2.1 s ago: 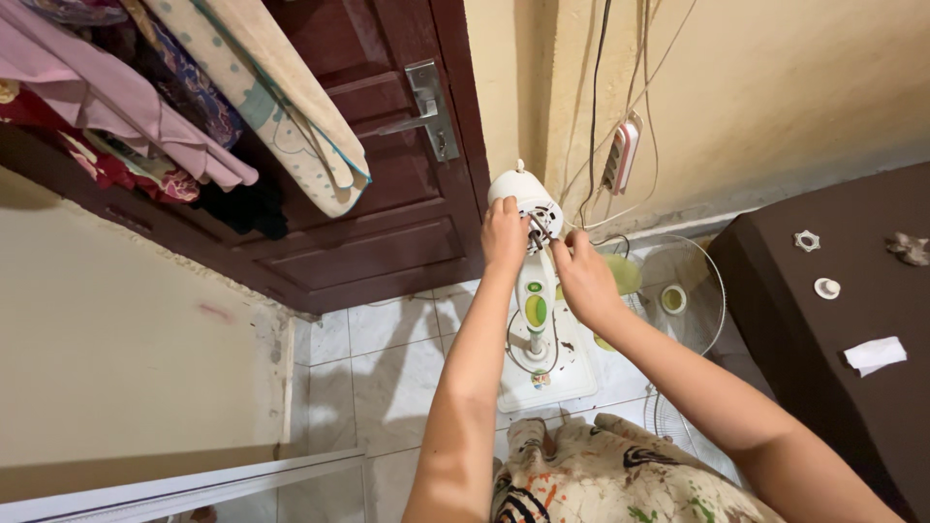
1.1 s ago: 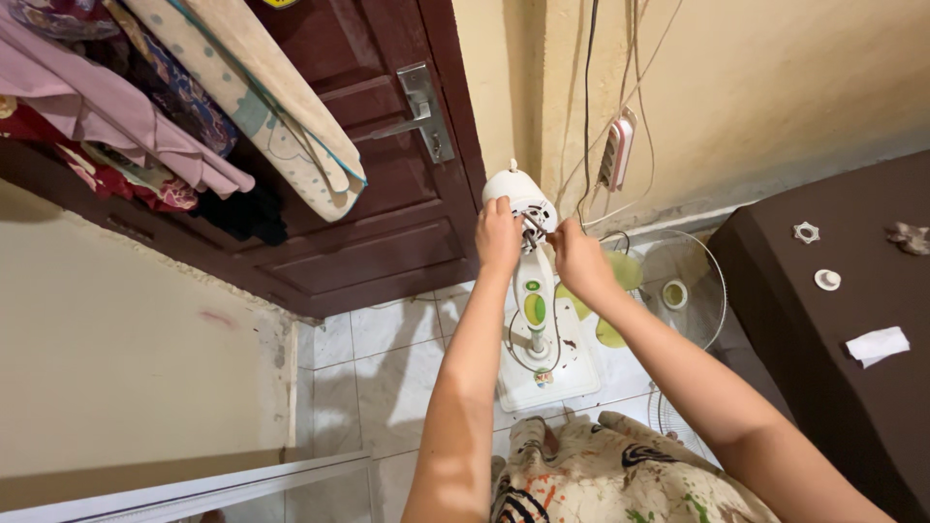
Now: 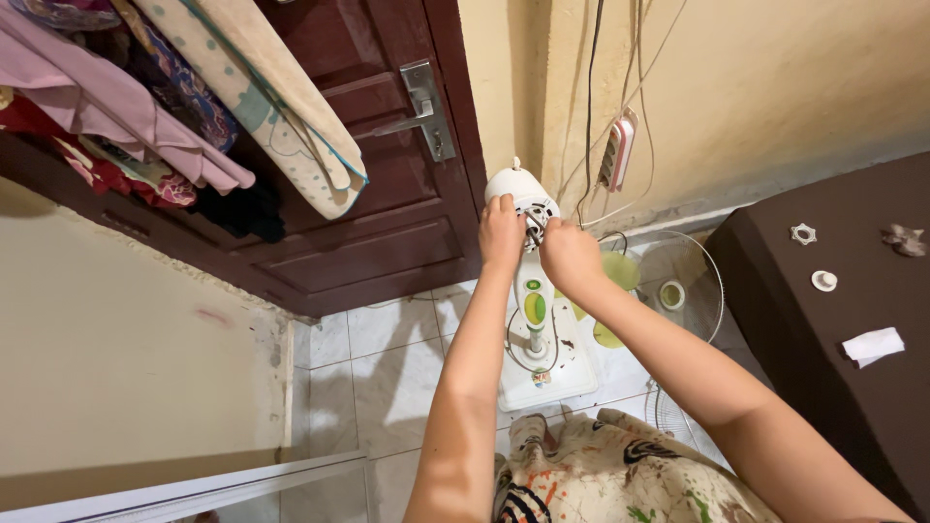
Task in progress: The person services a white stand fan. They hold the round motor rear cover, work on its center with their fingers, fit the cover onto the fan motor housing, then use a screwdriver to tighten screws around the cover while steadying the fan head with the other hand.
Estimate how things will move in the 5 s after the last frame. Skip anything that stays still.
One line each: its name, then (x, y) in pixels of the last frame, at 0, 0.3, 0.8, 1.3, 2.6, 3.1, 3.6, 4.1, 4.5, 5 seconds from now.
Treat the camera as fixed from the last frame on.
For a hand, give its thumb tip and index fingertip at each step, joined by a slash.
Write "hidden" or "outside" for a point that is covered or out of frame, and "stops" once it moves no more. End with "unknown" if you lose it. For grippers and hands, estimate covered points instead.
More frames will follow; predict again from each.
left hand: (525, 216)/(512, 203) (524, 215)/(511, 204) (525, 215)/(511, 205) (518, 229)/(501, 220) (540, 228)/(547, 238) (546, 230)/(547, 237) (535, 247)/(530, 233) (552, 247)/(551, 228) (541, 257)/(544, 232) (516, 215)/(508, 203)
right hand: (553, 240)/(556, 235) (548, 235)/(557, 230) (548, 243)/(550, 256) (549, 245)/(564, 232) (561, 274)/(559, 255) (550, 272)/(563, 254) (544, 247)/(564, 246) (557, 259)/(563, 243) (548, 254)/(560, 251) (546, 238)/(565, 239)

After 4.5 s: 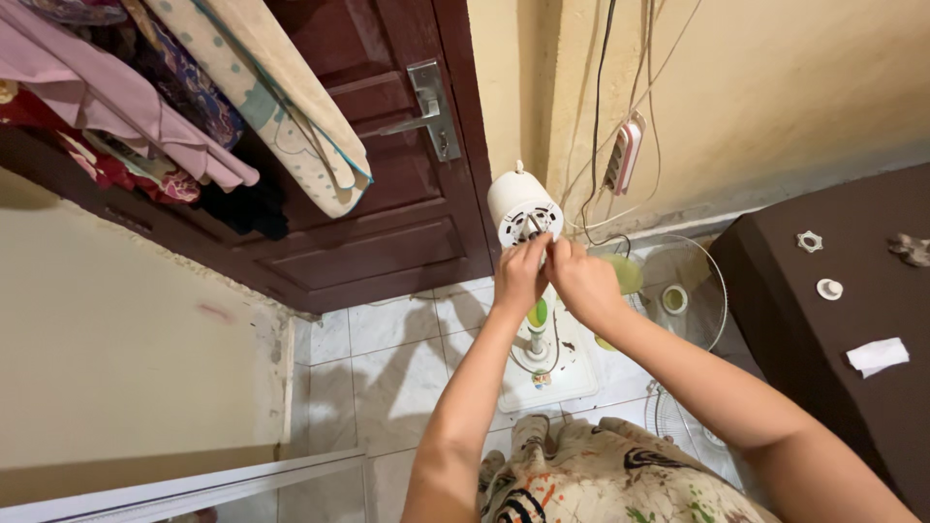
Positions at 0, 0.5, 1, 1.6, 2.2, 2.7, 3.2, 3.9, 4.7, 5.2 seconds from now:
screwdriver with brown handle: (545, 238) (548, 239) (547, 234) (549, 233) (540, 234) (546, 234) (543, 233) (556, 240) (556, 255) (558, 259)
left hand: (545, 260)/(548, 235) (520, 217)/(513, 204) (523, 211)/(516, 206) (520, 208)/(513, 202) (517, 210)/(515, 203) (518, 207)/(516, 198) (517, 205)/(515, 200) (520, 208)/(515, 202) (523, 218)/(521, 200) (532, 226)/(525, 218)
right hand: (552, 257)/(564, 254) (550, 241)/(569, 242) (551, 250)/(563, 246) (556, 245)/(563, 231) (549, 244)/(558, 244) (544, 240)/(550, 245) (547, 244)/(561, 247) (553, 247)/(566, 247) (559, 251)/(556, 262) (561, 255)/(559, 269)

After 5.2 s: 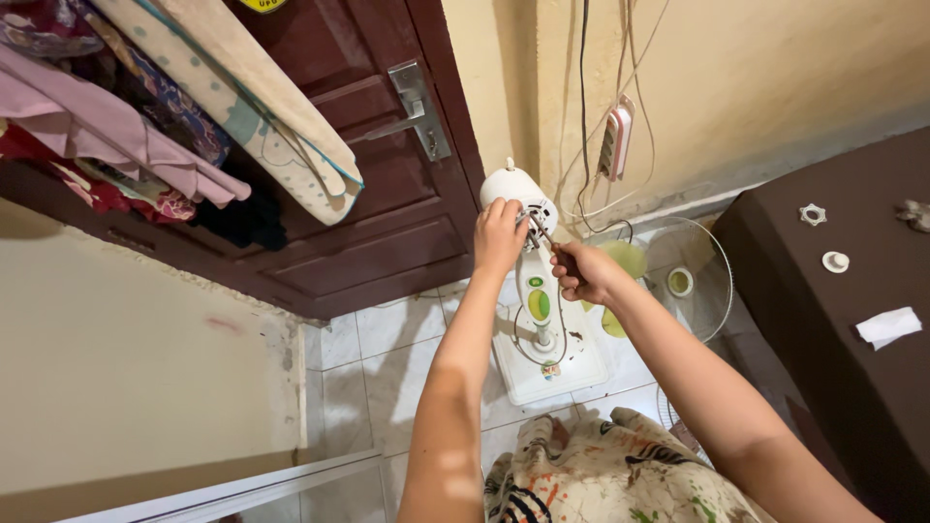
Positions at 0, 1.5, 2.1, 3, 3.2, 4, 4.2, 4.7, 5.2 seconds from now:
screwdriver with brown handle: (557, 250) (549, 239) (537, 225) (540, 225) (545, 226) (548, 228) (548, 229) (541, 232) (545, 240)
left hand: (528, 219)/(520, 211) (518, 217)/(513, 204) (519, 213)/(512, 202) (521, 212)/(516, 200) (523, 213)/(516, 201) (522, 212)/(516, 200) (523, 214)/(517, 201) (520, 212)/(515, 200) (560, 275)/(552, 255)
right hand: (559, 246)/(558, 260) (552, 250)/(556, 236) (548, 234)/(554, 232) (544, 236)/(550, 240) (548, 230)/(549, 240) (549, 228)/(552, 241) (540, 240)/(560, 231) (541, 223)/(542, 239) (541, 226)/(555, 218)

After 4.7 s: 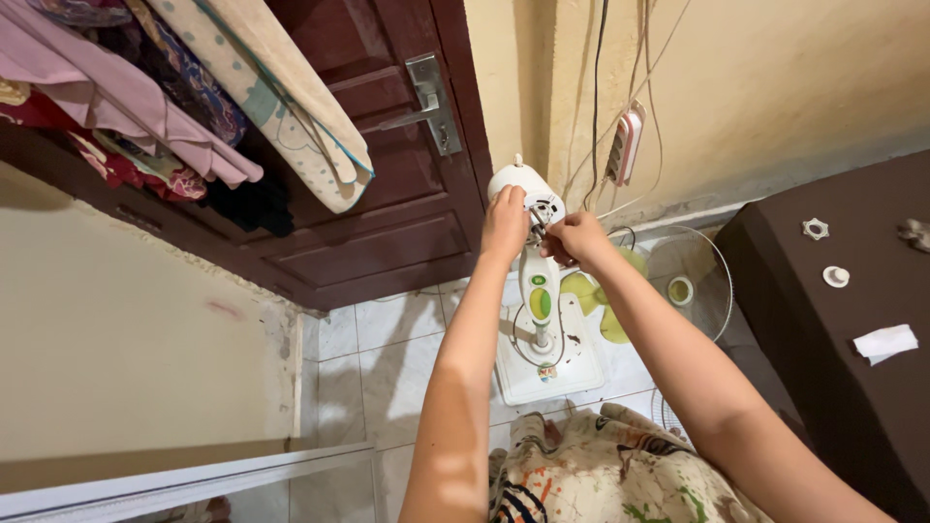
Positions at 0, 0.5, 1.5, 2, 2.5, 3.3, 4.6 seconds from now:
left hand: (526, 211)/(522, 199) (563, 275)/(556, 255) (563, 254)/(555, 231) (546, 256)/(551, 233) (544, 248)/(548, 228) (496, 201)/(495, 185) (496, 199)/(497, 196)
right hand: (546, 224)/(546, 239) (546, 226)/(560, 220) (571, 262)/(570, 244) (565, 264)/(556, 249) (553, 246)/(555, 234) (546, 238)/(543, 225) (536, 219)/(535, 226)

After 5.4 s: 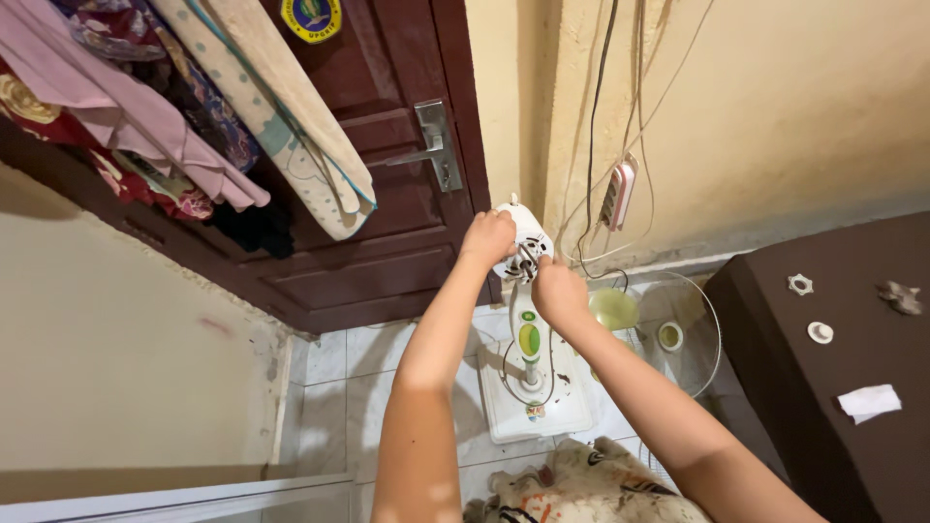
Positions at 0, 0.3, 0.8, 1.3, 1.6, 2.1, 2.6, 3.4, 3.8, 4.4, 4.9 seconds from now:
left hand: (509, 244)/(505, 232) (510, 245)/(506, 234) (512, 243)/(508, 231) (512, 236)/(508, 228) (515, 238)/(510, 228) (510, 234)/(507, 228) (514, 253)/(507, 254) (538, 254)/(530, 269) (513, 253)/(498, 228) (531, 254)/(509, 226) (529, 255)/(510, 228)
right hand: (545, 274)/(546, 269) (532, 269)/(537, 270) (527, 269)/(532, 272) (536, 252)/(528, 257) (532, 258)/(537, 262) (531, 252)/(529, 256) (545, 259)/(535, 263) (547, 295)/(543, 272) (545, 277)/(544, 269) (545, 268)/(546, 263) (544, 257)/(551, 253)

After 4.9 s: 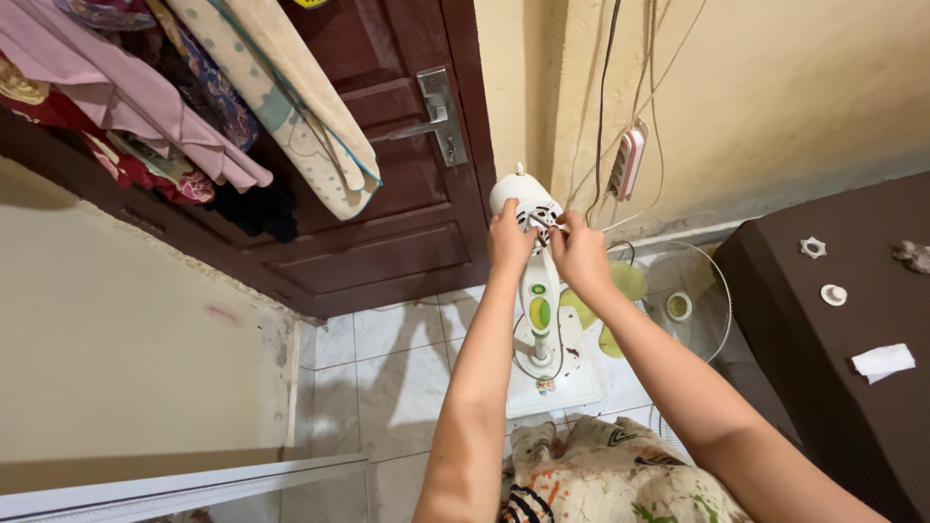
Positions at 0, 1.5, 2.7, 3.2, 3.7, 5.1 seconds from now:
screwdriver with brown handle: (558, 227) (579, 251) (559, 243) (546, 228) stops
left hand: (537, 228)/(517, 201) (524, 228)/(524, 226) (530, 225)/(526, 206) stops
right hand: (554, 229)/(561, 225) (581, 264)/(586, 257) (565, 261)/(565, 249) (559, 242)/(562, 240) (565, 237)/(571, 239) (561, 232)/(569, 235)

